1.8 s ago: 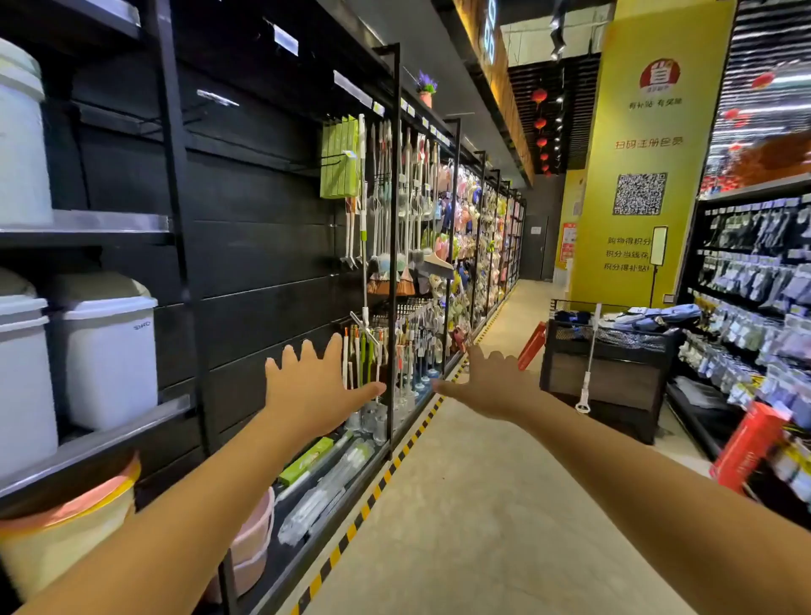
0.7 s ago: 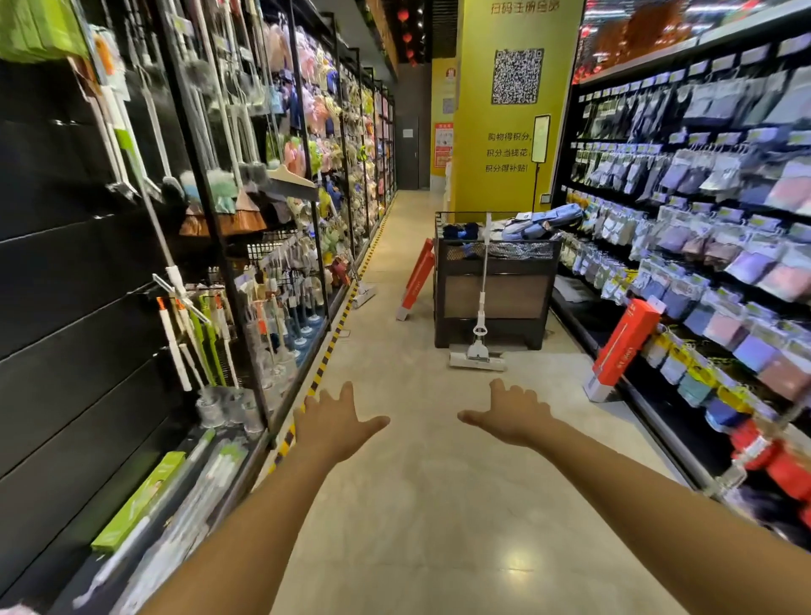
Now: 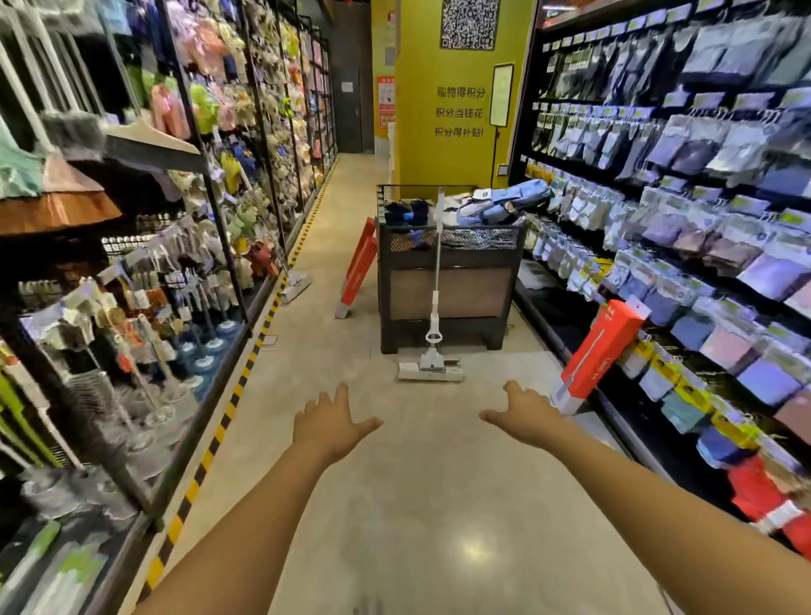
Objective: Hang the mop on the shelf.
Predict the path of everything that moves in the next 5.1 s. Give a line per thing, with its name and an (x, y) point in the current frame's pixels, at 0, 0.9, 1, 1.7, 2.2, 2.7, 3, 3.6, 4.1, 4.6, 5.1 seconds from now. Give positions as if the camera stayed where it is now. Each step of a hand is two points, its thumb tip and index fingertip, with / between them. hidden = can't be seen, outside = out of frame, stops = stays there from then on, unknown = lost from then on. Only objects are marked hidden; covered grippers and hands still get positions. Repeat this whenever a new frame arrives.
white sponge mop with metal pole: (436, 294) (436, 294) (436, 294) (436, 294) (435, 294) (434, 294) (433, 293) (410, 293) (375, 322) (303, 377) (172, 400)
left hand: (383, 412)/(342, 379) (448, 239)/(428, 237) (453, 231)/(433, 229) (437, 207)/(426, 205) (441, 211)/(435, 212) (441, 212)/(440, 213) (440, 212)/(441, 212) (412, 217)/(415, 215) (374, 225)/(378, 222) (289, 232)/(295, 235) (115, 185)/(107, 195)
right hand: (477, 407)/(506, 387) (490, 241)/(501, 242) (486, 228)/(496, 231) (450, 202)/(458, 202) (437, 203)/(439, 203) (437, 202)/(437, 203) (436, 201)/(436, 201) (408, 204)/(409, 207) (366, 213)/(364, 216) (282, 216)/(283, 218) (92, 150)/(71, 158)

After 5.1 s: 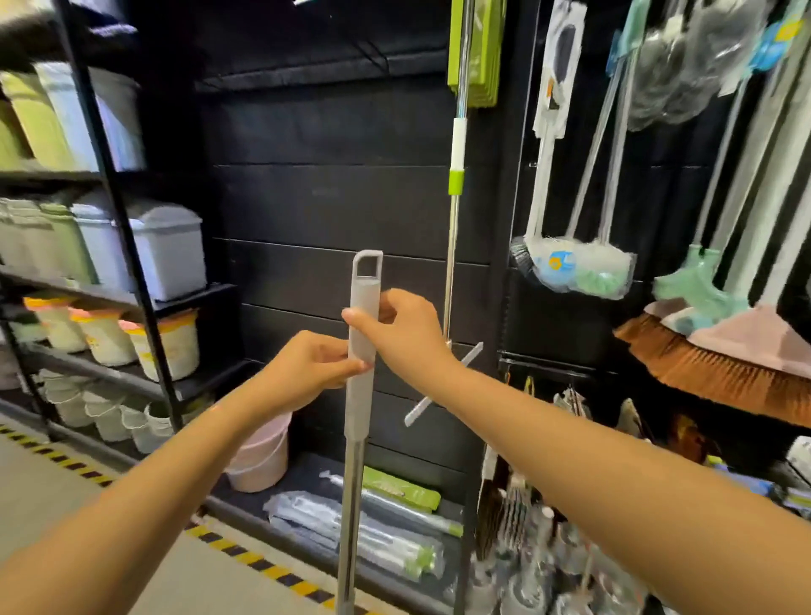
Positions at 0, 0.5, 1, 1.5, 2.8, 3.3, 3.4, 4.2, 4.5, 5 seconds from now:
white sponge mop with metal pole: (347, 583) (323, 307) (323, 207) (329, 163) (352, 149) (369, 165) (370, 167) (383, 190) (377, 206) (358, 244)
left hand: (373, 368)/(378, 372) (315, 191)/(318, 195) (323, 122)/(323, 125) (327, 82)/(330, 88) (349, 91)/(352, 96) (368, 106)/(371, 112) (371, 108)/(373, 114) (387, 121)/(390, 125) (381, 127)/(377, 136) (382, 190)/(378, 171)
right hand: (346, 316)/(361, 315) (290, 145)/(302, 160) (309, 84)/(316, 104) (314, 46)/(329, 69) (341, 60)/(345, 74) (362, 79)/(370, 93) (366, 83)/(374, 96) (381, 98)/(386, 110) (384, 115)/(395, 122) (387, 199)/(405, 177)

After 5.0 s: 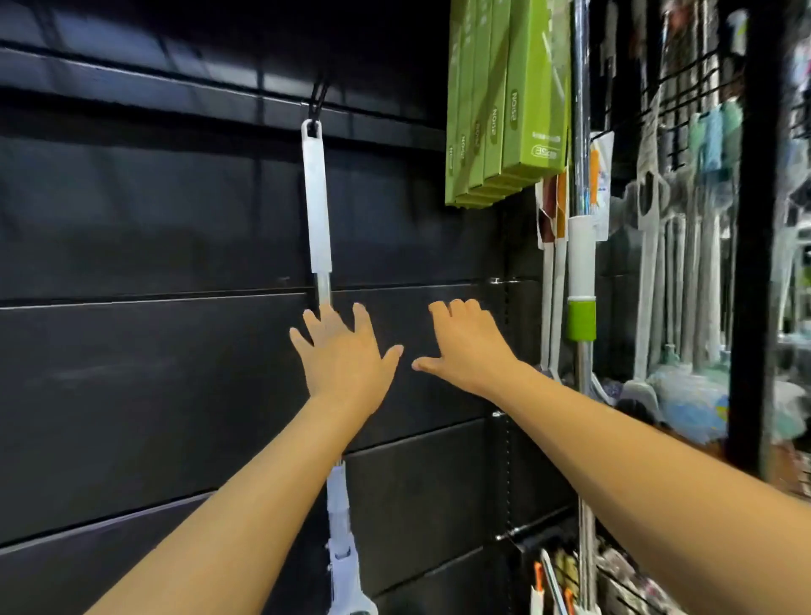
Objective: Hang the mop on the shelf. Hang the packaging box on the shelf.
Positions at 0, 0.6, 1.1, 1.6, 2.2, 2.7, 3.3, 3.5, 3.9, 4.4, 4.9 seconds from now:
left hand: (394, 333)/(351, 294) outside/(496, 574) outside unknown
right hand: (407, 352)/(432, 301) outside/(614, 605) outside unknown

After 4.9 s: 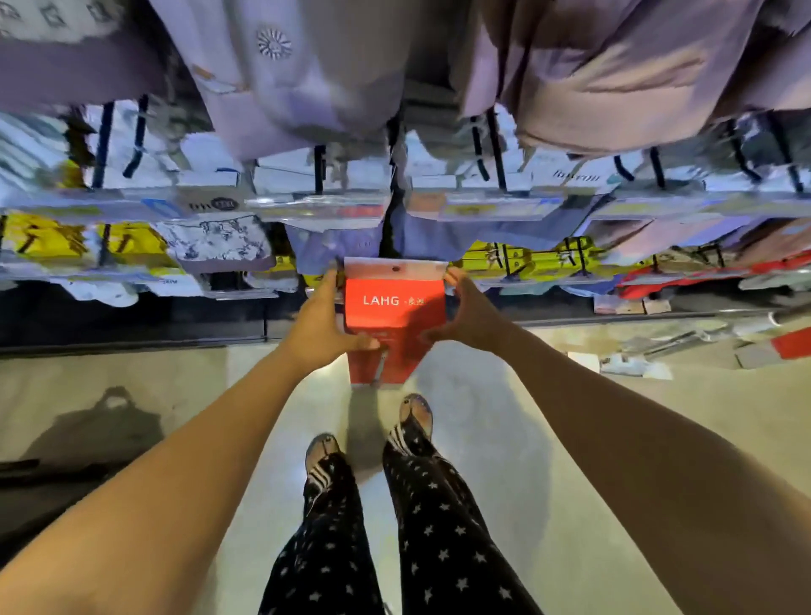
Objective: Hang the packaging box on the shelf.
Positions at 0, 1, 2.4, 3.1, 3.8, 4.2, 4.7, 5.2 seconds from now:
tall red LAHG mop box: (392, 332) (399, 333) outside outside outside outside hidden hidden
left hand: (379, 344)/(344, 262) (375, 362)/(352, 262) unknown
right hand: (422, 337)/(442, 278) (417, 368)/(446, 295) outside unknown

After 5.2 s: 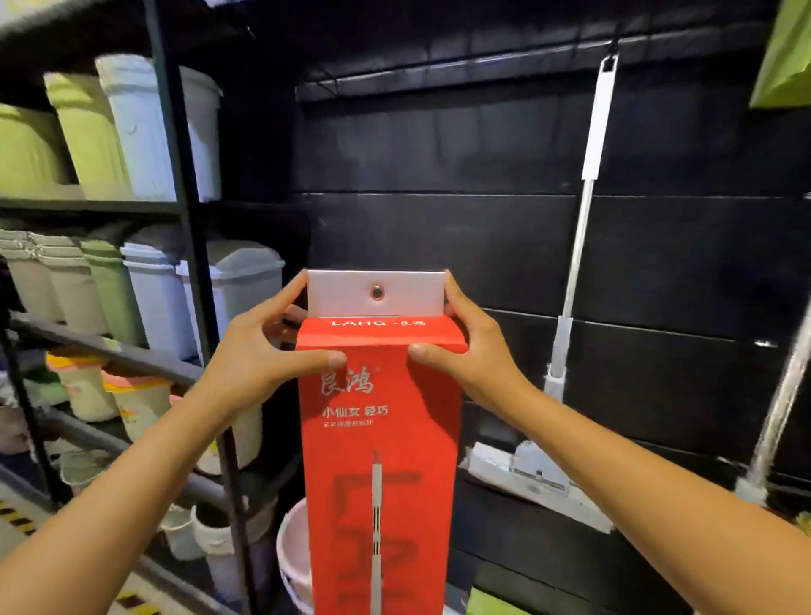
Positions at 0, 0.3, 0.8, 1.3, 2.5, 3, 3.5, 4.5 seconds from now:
tall red LAHG mop box: (379, 488) (374, 382) (338, 248) (298, 190) (291, 148) (295, 147) (295, 142) (320, 156)
left hand: (351, 358)/(310, 263) (319, 266)/(305, 193) (288, 162)/(265, 94) (233, 105)/(212, 45) (206, 59)/(201, 6) (209, 67)/(201, 16) (214, 58)/(215, 23) (241, 80)/(237, 43)
right hand: (403, 346)/(429, 266) (371, 255)/(388, 196) (324, 153)/(357, 90) (267, 96)/(302, 41) (245, 48)/(278, 5) (244, 53)/(279, 11) (245, 50)/(278, 12) (273, 74)/(302, 36)

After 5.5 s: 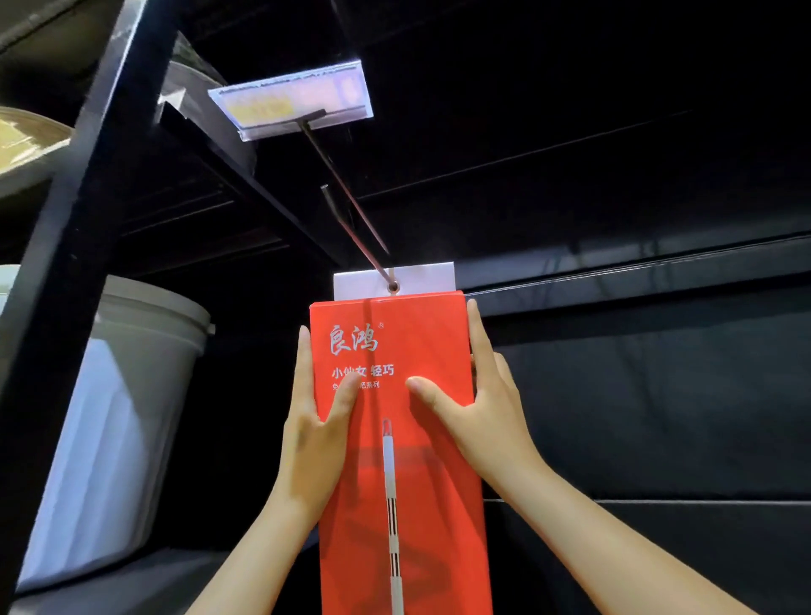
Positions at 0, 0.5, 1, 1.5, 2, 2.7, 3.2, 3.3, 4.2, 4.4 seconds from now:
tall red LAHG mop box: (400, 476) (414, 489) (420, 492) (408, 517) outside outside outside outside hidden hidden
left hand: (357, 365)/(311, 315) (381, 372)/(350, 333) (392, 380)/(365, 349) (393, 388)/(368, 366) (408, 526)/(353, 454) unknown
right hand: (412, 374)/(477, 295) (431, 374)/(483, 314) (437, 380)/(483, 327) (438, 381)/(486, 333) (468, 479)/(512, 413) unknown

